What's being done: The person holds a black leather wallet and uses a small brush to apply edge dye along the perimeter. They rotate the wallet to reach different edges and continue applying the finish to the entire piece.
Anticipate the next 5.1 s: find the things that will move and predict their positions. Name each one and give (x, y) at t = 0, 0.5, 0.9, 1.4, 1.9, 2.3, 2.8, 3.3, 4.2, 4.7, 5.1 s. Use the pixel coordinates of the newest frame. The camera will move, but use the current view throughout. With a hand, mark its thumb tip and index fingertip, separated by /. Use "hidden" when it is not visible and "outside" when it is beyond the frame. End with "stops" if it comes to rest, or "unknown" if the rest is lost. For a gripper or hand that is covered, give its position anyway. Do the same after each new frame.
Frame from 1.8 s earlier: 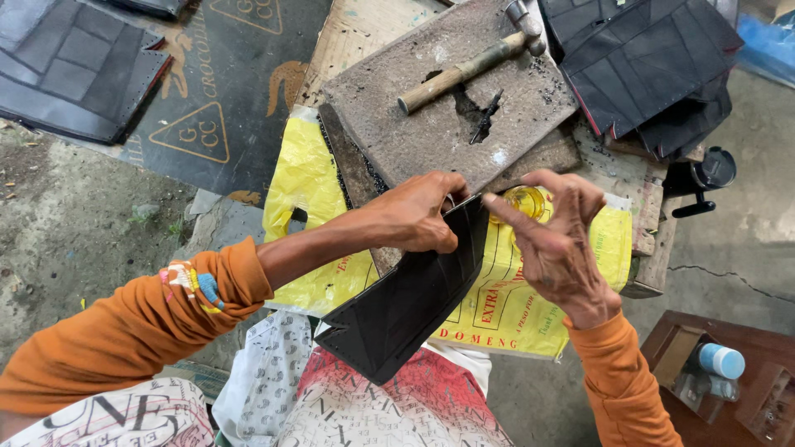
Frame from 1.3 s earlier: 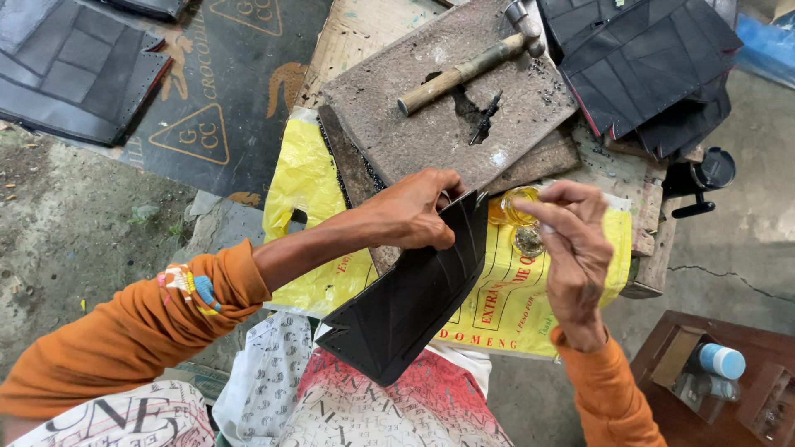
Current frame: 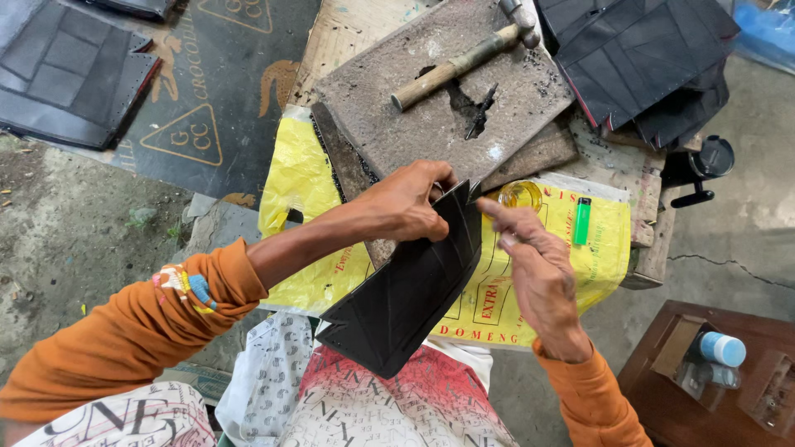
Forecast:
black patchwork leather wallet: (405, 292) (406, 294) (406, 294) (406, 293) (406, 293) (403, 290) (405, 281) (415, 275) (461, 171) (411, 191) (382, 201)
left hand: (442, 231)/(453, 200) (443, 235)/(456, 206) (441, 233)/(456, 206) (441, 237)/(457, 208) (444, 236)/(457, 203) (442, 234)/(454, 204) (440, 224)/(453, 195) (433, 233)/(461, 211) (427, 351)/(445, 275) (434, 242)/(420, 209) (402, 248)/(393, 216)
right hand: (507, 246)/(488, 203) (511, 220)/(478, 195) (522, 228)/(476, 211) (519, 227)/(477, 206) (498, 240)/(482, 190) (491, 254)/(477, 194) (492, 266)/(470, 204) (499, 238)/(538, 163) (562, 204)/(624, 131) (500, 207)/(541, 155) (548, 229)/(519, 200)

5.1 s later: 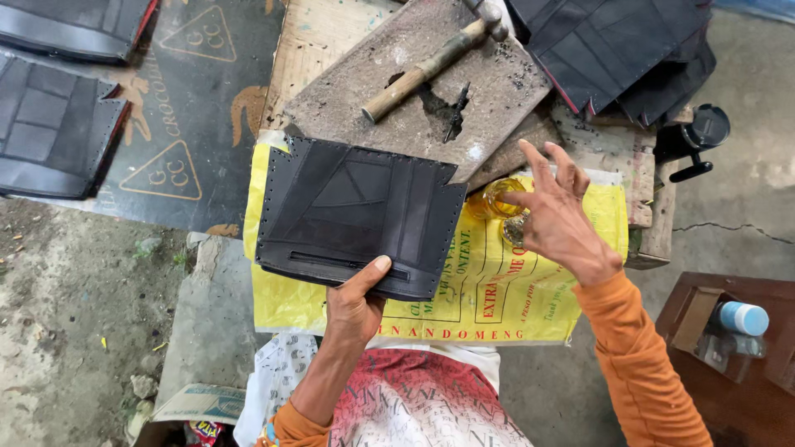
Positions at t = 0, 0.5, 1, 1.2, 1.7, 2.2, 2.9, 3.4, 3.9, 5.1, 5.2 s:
black patchwork leather wallet: (358, 217) (362, 215) (368, 211) (378, 213) (381, 213) (383, 213) (381, 209) (380, 208) (375, 201) (385, 190) (385, 189)
left hand: (383, 262)/(372, 231) (390, 258)/(371, 228) (393, 256)/(379, 228) (401, 252)/(397, 229) (405, 253)/(399, 230) (405, 253)/(400, 232) (403, 248)/(400, 235) (404, 249)/(400, 231) (396, 244)/(392, 229) (409, 229)/(399, 209) (408, 227)/(402, 209)
right hand: (532, 224)/(499, 197) (540, 218)/(507, 210) (535, 198)/(520, 196) (475, 208)/(506, 169) (468, 209)/(494, 170) (470, 208)/(481, 184) (470, 224)/(463, 221) (488, 218)/(471, 206) (538, 215)/(508, 216) (475, 228)/(471, 206) (477, 227)/(467, 208)

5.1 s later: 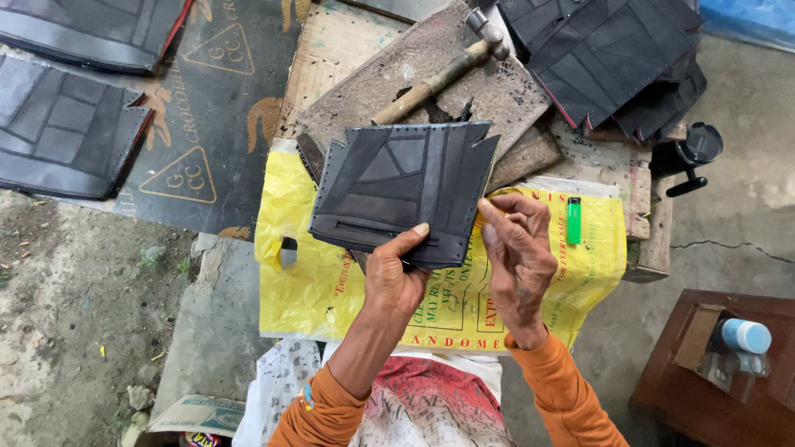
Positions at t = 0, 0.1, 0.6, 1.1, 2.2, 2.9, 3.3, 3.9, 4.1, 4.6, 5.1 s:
black patchwork leather wallet: (400, 192) (400, 191) (399, 189) (389, 189) (399, 185) (400, 186) (400, 185) (398, 193) (366, 196) (361, 208) (372, 207)
left hand: (422, 229)/(413, 211) (421, 227)/(415, 211) (419, 224)/(414, 211) (407, 224)/(404, 213) (416, 216)/(416, 208) (417, 218)/(413, 207) (419, 221)/(415, 206) (420, 242)/(401, 211) (395, 244)/(377, 215) (395, 254)/(372, 224) (403, 255)/(382, 225)
right hand: (486, 226)/(483, 204) (488, 225)/(480, 205) (493, 240)/(467, 236) (539, 228)/(513, 222) (485, 252)/(465, 242) (497, 249)/(469, 243) (500, 226)/(471, 209) (519, 200)/(523, 156) (557, 200)/(525, 183) (543, 212)/(505, 213) (552, 222)/(516, 216)

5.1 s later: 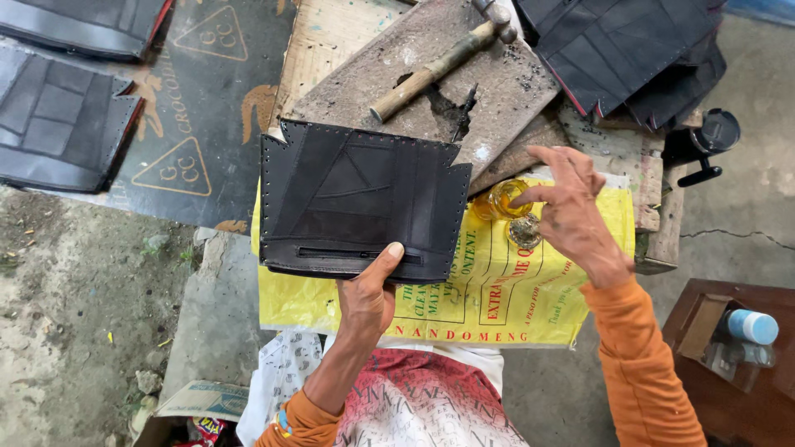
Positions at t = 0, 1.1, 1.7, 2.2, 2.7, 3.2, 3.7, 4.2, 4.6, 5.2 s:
black patchwork leather wallet: (364, 202) (372, 204) (371, 204) (364, 201) (375, 207) (375, 206) (380, 207) stops
left hand: (397, 253)/(375, 221) (406, 261)/(387, 228) (406, 260)/(388, 226) (397, 257)/(377, 224) (402, 261)/(386, 230) (403, 259)/(387, 232) (407, 260)/(397, 237) (409, 261)/(404, 246) stops
right hand: (553, 213)/(515, 208) (525, 199)/(503, 176) (525, 208)/(500, 189) (555, 207)/(528, 211) (546, 215)/(517, 216) (536, 209)/(508, 177) (539, 204)/(504, 175) (540, 205)/(512, 173) (521, 215)/(497, 186) (513, 219)/(497, 189)

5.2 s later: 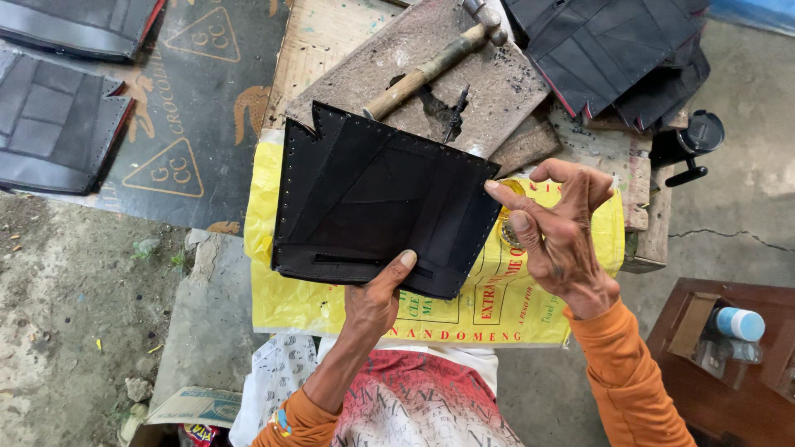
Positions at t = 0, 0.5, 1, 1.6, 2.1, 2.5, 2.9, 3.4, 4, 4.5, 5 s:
black patchwork leather wallet: (381, 202) (382, 201) (382, 201) (377, 202) (377, 203) (380, 200) (381, 199) (381, 200) (382, 201) (377, 200) (363, 199)
left hand: (407, 260)/(406, 247) (407, 256)/(397, 233) (406, 260)/(400, 244) (403, 257)/(389, 233) (402, 258)/(386, 230) (405, 259)/(391, 235) (406, 259)/(394, 235) (407, 257)/(395, 231) (406, 261)/(388, 230) (403, 254)/(392, 227) (394, 247)/(374, 218)
right hand: (512, 214)/(496, 186) (521, 204)/(507, 184) (509, 214)/(490, 193) (544, 204)/(516, 183) (534, 199)/(519, 188) (525, 215)/(495, 191) (521, 213)/(492, 188) (546, 207)/(514, 186) (532, 201)/(501, 188) (538, 212)/(514, 186) (525, 227)/(498, 196)

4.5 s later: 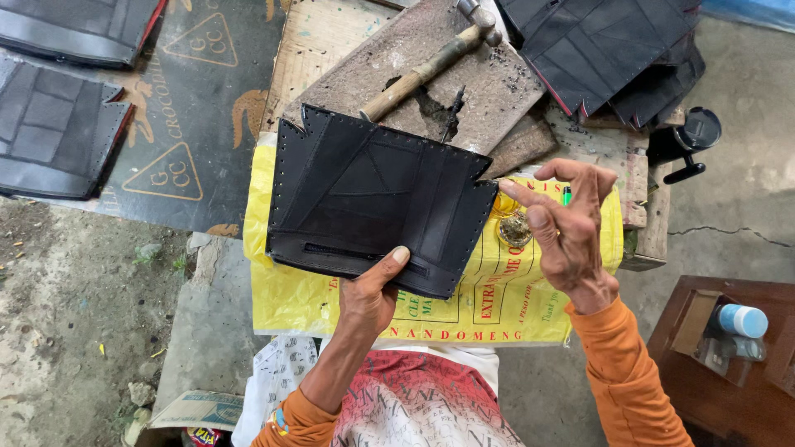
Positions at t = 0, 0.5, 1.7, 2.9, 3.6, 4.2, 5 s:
black patchwork leather wallet: (375, 202) (361, 201) (370, 199) (368, 195) (369, 190) (370, 189) (366, 183)
left hand: (401, 255)/(390, 228) (392, 248)/(372, 220) (401, 254)/(387, 226) (399, 249)/(384, 220) (400, 243)/(384, 215) (402, 239)/(384, 212) (400, 230)/(379, 202)
right hand: (533, 211)/(509, 186) (522, 227)/(495, 197) (512, 204)/(494, 176) (504, 233)/(475, 218) (502, 236)/(473, 218) (500, 248)/(465, 232) (483, 262)/(462, 237)

